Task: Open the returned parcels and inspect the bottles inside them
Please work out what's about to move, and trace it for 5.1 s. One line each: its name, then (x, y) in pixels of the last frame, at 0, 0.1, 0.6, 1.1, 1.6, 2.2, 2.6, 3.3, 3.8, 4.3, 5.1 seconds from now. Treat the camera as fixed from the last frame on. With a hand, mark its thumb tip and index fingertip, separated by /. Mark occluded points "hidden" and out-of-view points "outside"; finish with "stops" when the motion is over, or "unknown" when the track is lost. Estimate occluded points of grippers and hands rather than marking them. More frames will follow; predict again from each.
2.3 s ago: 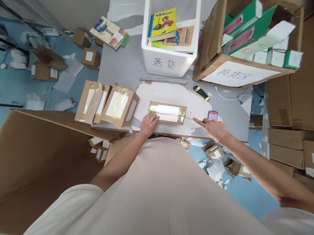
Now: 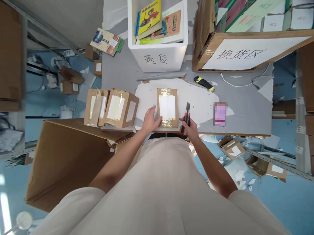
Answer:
red and black utility knife: (186, 120) (186, 127) (189, 121) (196, 111) (193, 115) (199, 116) (197, 121) (195, 126) (198, 109) hidden hidden
left hand: (161, 116)/(156, 104) (162, 106)/(156, 95) (154, 103)/(149, 99) (162, 118)/(153, 100) (167, 119)/(158, 100) (166, 119)/(158, 101) (166, 119)/(158, 101) (166, 119)/(159, 102) (164, 120)/(158, 106) (158, 118)/(159, 119) (160, 122)/(161, 121)
right hand: (182, 121)/(183, 119) (184, 127)/(183, 125) (186, 119)/(186, 118) (191, 112)/(193, 105) (189, 116)/(190, 103) (193, 117)/(188, 106) (193, 122)/(189, 111) (190, 128)/(187, 116) (199, 119)/(198, 107) (177, 110)/(175, 99) (169, 112)/(164, 110)

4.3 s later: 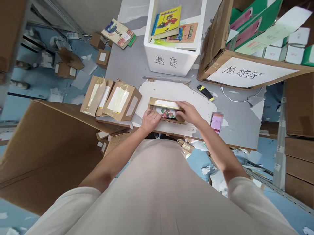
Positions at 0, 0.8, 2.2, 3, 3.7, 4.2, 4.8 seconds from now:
small taped cardboard parcel: (167, 111) (168, 111) (169, 108) (168, 107) (166, 104) (170, 84) (169, 81)
green and white bottle box: (167, 114) (167, 114) (167, 114) (159, 108) (153, 103) (162, 99) (155, 123)
printed paper leaflet: (169, 114) (169, 114) (165, 109) (165, 110) (165, 108) (187, 111) (173, 115)
left hand: (160, 117)/(160, 118) (162, 121)/(161, 121) (160, 123)/(154, 96) (160, 123)/(154, 96) (162, 120)/(153, 95) (162, 99)/(156, 75) (167, 127)/(167, 113)
right hand: (179, 112)/(178, 101) (172, 113)/(167, 110) (172, 113)/(172, 106) (176, 113)/(173, 105) (178, 109)/(173, 99) (195, 113)/(194, 99) (167, 122)/(162, 119)

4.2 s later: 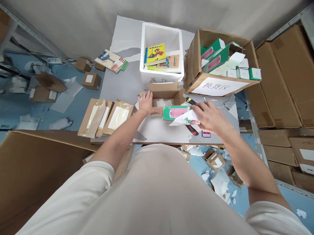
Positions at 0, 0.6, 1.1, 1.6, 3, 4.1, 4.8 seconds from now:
green and white bottle box: (177, 113) (164, 131) (161, 126) (156, 129) stops
pink bottle: hidden hidden hidden hidden (157, 128) (156, 129) (168, 118)
printed paper leaflet: (186, 119) (172, 125) (181, 121) (187, 117) (181, 120) stops
left hand: (160, 113)/(152, 93) (168, 137)/(166, 124) (160, 135)/(157, 123) (156, 136)/(155, 124) (162, 138)/(155, 119) (160, 135)/(155, 120) (166, 142)/(153, 117)
right hand: (192, 121)/(189, 109) (167, 132)/(163, 130) (168, 139)/(166, 141) (193, 119)/(193, 120) (162, 133)/(159, 120) (156, 131)/(155, 125) (175, 103)/(174, 96)

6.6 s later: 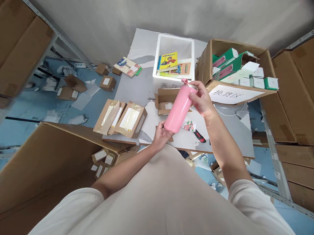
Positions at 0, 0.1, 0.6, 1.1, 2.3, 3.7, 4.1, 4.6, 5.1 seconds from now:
green and white bottle box: (169, 138) (169, 138) (169, 138) (169, 138) (164, 132) (164, 133) (166, 133) (165, 130) (163, 132)
pink bottle: (180, 108) (181, 108) (175, 109) (168, 111) (174, 125) (165, 131) hidden hidden hidden
left hand: (171, 132)/(169, 123) (164, 128)/(172, 123) (156, 125)/(166, 124) (154, 130)/(164, 125) (165, 139)/(163, 126) (163, 140)/(158, 125) (161, 139)/(162, 133) (162, 138)/(161, 131) (161, 139)/(164, 128)
right hand: (193, 96)/(190, 86) (198, 95)/(192, 85) (189, 93)/(186, 88) (183, 94)/(180, 88) (180, 130)/(189, 125) (163, 138)/(163, 138) (170, 139)/(173, 131) (164, 144)/(165, 133) (163, 137)/(162, 127)

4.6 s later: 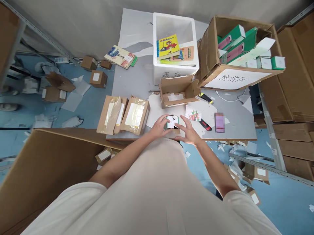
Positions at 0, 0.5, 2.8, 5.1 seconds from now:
small taped cardboard parcel: (178, 92) (178, 92) (178, 92) (179, 107)
green and white bottle box: (173, 123) (171, 124) (231, 40) hidden
left hand: (172, 130)/(170, 124) (172, 132)/(173, 120) (160, 126)/(161, 122) (170, 119)/(165, 111)
right hand: (175, 136)/(174, 125) (173, 130)/(171, 120) (222, 43)/(241, 30) (193, 127)/(201, 114)

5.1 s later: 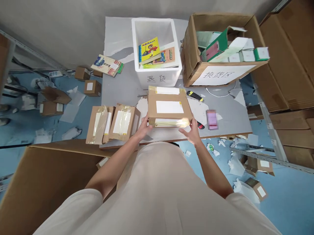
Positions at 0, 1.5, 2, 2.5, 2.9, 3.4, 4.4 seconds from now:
small taped cardboard parcel: (169, 108) hidden (217, 159) (217, 159) (217, 159) (217, 159) hidden
printed paper leaflet: (184, 116) (184, 116) (184, 116) (183, 112) (183, 110) (215, 147) hidden
right hand: (180, 129)/(188, 115) (243, 202)/(257, 199) (232, 180)/(242, 176) (193, 138)/(194, 130) (197, 142)/(198, 136) (218, 153)/(221, 149) (201, 134)/(200, 132)

